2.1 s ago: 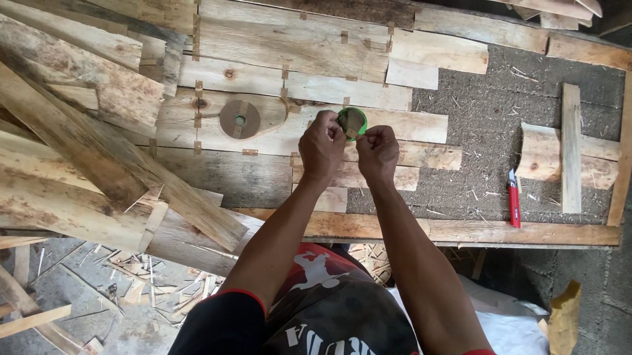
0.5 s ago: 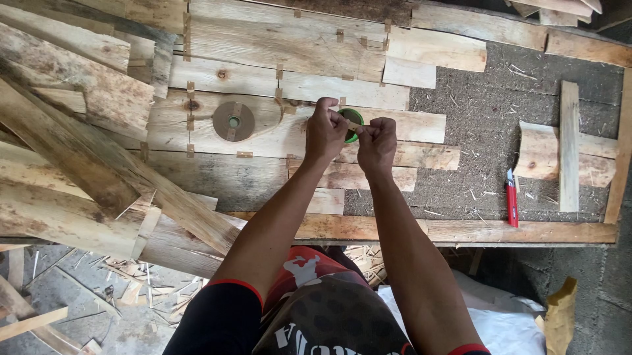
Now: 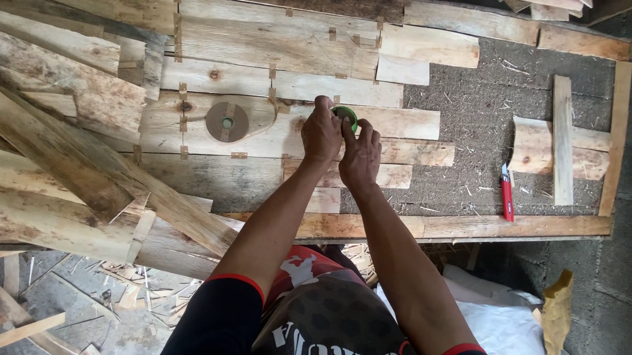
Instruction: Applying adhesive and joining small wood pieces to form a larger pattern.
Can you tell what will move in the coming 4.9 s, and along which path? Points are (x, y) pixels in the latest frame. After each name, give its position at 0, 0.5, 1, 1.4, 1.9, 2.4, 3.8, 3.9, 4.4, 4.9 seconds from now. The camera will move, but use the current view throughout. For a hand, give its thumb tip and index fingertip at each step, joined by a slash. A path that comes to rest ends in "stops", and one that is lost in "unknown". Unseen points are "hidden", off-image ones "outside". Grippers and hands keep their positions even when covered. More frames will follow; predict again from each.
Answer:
small brown paper tape strip: (339, 119) (328, 125) (304, 199) (298, 221) (304, 204) (292, 183) (283, 180) stops
left hand: (336, 114)/(328, 102) (319, 126)/(310, 119) (300, 206)/(290, 199) (292, 230)/(283, 224) (293, 248)/(286, 242) (313, 239)/(287, 214) (315, 229)/(288, 208) stops
right hand: (350, 150)/(345, 120) (352, 145)/(347, 124) (312, 202)/(312, 203) (305, 231)/(307, 233) (303, 214)/(306, 214) (292, 189)/(292, 190) (281, 188)/(281, 186) (279, 189)/(281, 185) (281, 179)/(286, 176) (275, 179)/(289, 172)

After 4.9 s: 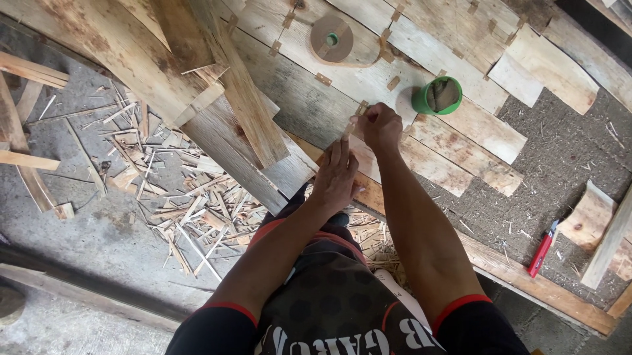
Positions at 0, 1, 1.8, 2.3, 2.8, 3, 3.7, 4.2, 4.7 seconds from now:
small brown paper tape strip: (393, 83) (393, 83) (393, 83) (393, 83) (393, 83) (404, 83) (422, 122) (438, 106) (448, 92)
left hand: (364, 186)/(349, 151) (362, 185)/(348, 145) (348, 183)/(347, 159) (359, 125)/(360, 119) (395, 86)/(390, 77) (393, 82)/(391, 79) (414, 120)/(414, 120) (434, 101)/(441, 89) (431, 84)/(439, 70)
right hand: (351, 117)/(368, 118) (341, 134)/(362, 116) (387, 248)/(390, 244) (382, 275)/(383, 276) (386, 282)/(388, 280) (390, 278)/(393, 277) (426, 145)/(429, 139) (433, 112)/(434, 114) (442, 106)/(457, 108)

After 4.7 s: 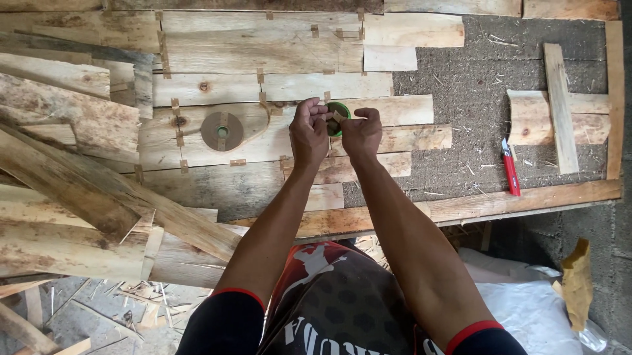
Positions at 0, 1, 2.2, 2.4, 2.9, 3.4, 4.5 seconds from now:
small brown paper tape strip: (336, 116) (346, 122) (331, 110) (325, 114) (312, 182) (301, 204) (288, 203)
left hand: (320, 116)/(318, 101) (327, 108)/(312, 105) (322, 106)/(310, 96) (317, 111)/(302, 105) (308, 180)/(308, 176) (313, 234)/(303, 230) (326, 230)/(301, 222)
right hand: (343, 121)/(357, 114) (354, 124)/(368, 120) (344, 141)/(339, 109) (349, 144)/(338, 111) (315, 178)/(316, 179) (303, 202)/(307, 200) (288, 200)/(289, 200)

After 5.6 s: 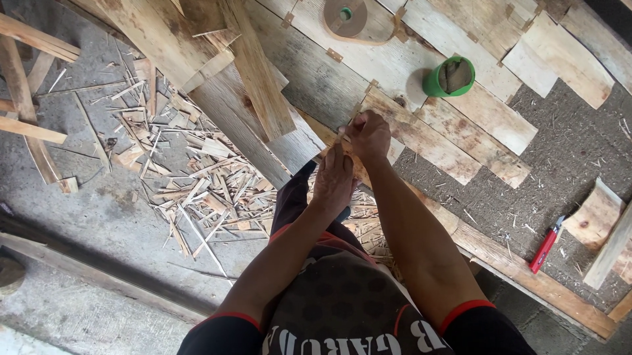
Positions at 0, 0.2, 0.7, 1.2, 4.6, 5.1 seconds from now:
small brown paper tape strip: (341, 137) (340, 137) (339, 135) (340, 136) (315, 122) (315, 122)
left hand: (360, 180)/(344, 156) (358, 180)/(343, 156) (360, 180)/(343, 154) (360, 183)/(343, 153) outside outside

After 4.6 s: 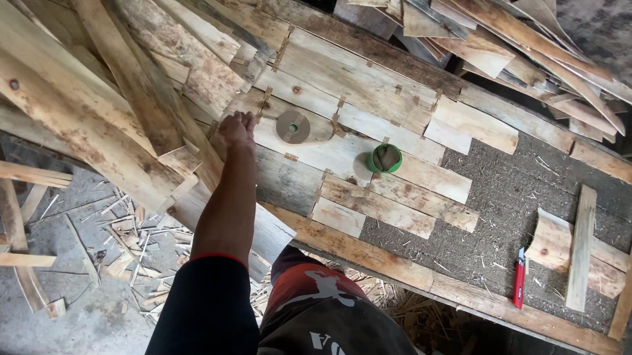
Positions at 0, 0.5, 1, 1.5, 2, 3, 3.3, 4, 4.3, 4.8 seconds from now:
wide speckled wood veneer sheet: (183, 51) (180, 33) (206, 33) (296, 65) (443, 186) (455, 252) (449, 256) (448, 262) (445, 257) (445, 257)
left hand: (237, 113)/(239, 112) (207, 74)/(216, 68) (244, 86)/(247, 83) (266, 147)/(264, 140) (326, 213)/(328, 209) (389, 233)/(391, 222) (384, 246)/(389, 240) (372, 247)/(373, 237) stops

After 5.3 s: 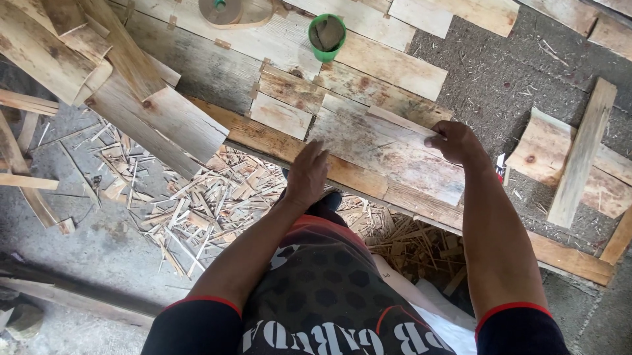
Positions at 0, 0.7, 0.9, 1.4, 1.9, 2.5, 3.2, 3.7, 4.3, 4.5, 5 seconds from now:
red utility knife: (500, 171) (500, 171) (500, 171) (500, 171) (500, 171) (502, 168) (332, 132) (329, 130) stops
left hand: (325, 164)/(322, 149) (341, 182)/(334, 149) (341, 183)/(335, 150) (342, 183)/(336, 149) (341, 183)/(336, 149) (339, 185)/(335, 146) (329, 184)/(331, 152) stops
right hand: (425, 142)/(431, 141) (423, 139)/(430, 138) (423, 141)/(430, 138) (423, 140)/(429, 136) (490, 178)/(507, 177) (495, 178)/(497, 176) (345, 140)/(340, 130) (345, 139)/(336, 127) stops

